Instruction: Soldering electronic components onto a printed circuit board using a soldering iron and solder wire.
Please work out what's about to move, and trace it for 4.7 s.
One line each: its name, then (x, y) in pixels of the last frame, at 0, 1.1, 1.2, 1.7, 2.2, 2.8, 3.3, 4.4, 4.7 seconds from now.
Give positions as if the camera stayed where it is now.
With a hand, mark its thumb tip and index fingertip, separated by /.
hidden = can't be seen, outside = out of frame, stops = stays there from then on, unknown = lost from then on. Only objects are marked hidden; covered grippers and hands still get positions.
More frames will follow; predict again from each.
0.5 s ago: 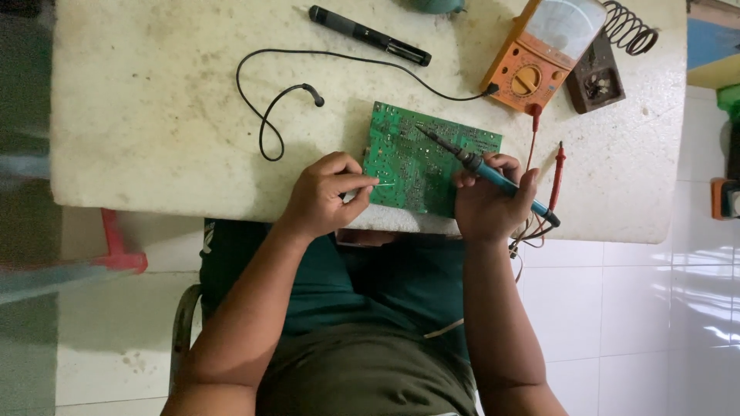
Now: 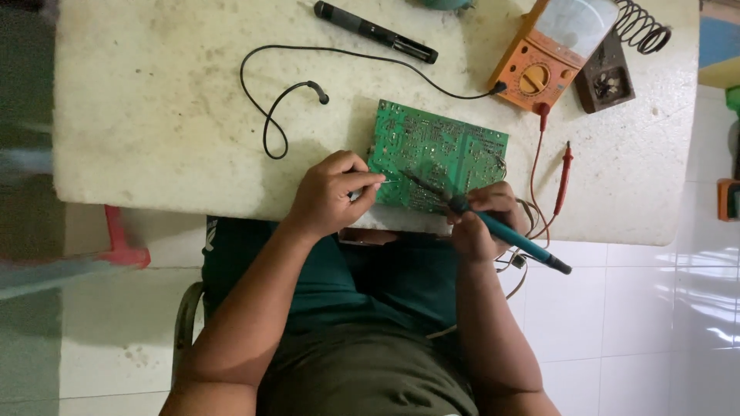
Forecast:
left hand: (374, 181)/(383, 182) (372, 182)/(379, 185) (373, 183)/(378, 186) (372, 182)/(378, 185) (372, 183)/(378, 185) (372, 182)/(378, 185) (376, 181)/(377, 186) (361, 181)/(360, 189) (363, 183)/(361, 191)

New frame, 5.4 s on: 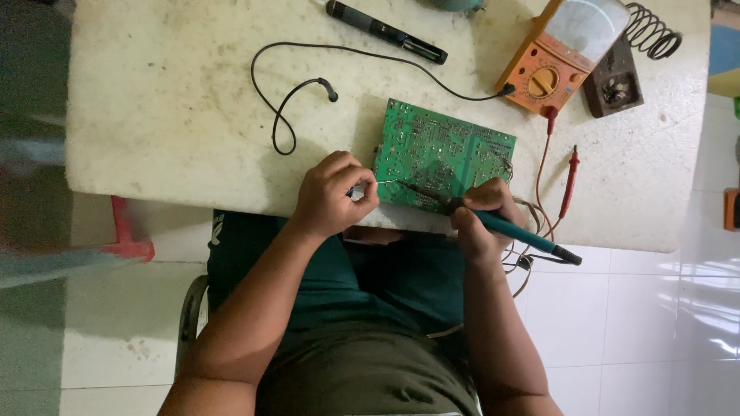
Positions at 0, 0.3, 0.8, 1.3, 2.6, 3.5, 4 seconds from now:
teal soldering iron: (489, 221) (490, 220) (490, 220) (489, 220) (489, 220) (514, 219) (572, 227)
small spool of solder wire: (356, 191) (357, 190) (356, 190) (356, 189) (357, 189) (347, 175) hidden
left hand: (370, 179)/(366, 187) (371, 180)/(367, 188) (371, 179)/(367, 187) (369, 178)/(366, 188) (371, 179)/(367, 187) (376, 165)/(378, 172) outside
right hand: (459, 207)/(470, 207) (459, 207)/(471, 206) (458, 206)/(470, 208) (456, 206)/(469, 206) (455, 205)/(467, 206) (494, 209)/(503, 208) (580, 236)/(583, 228)

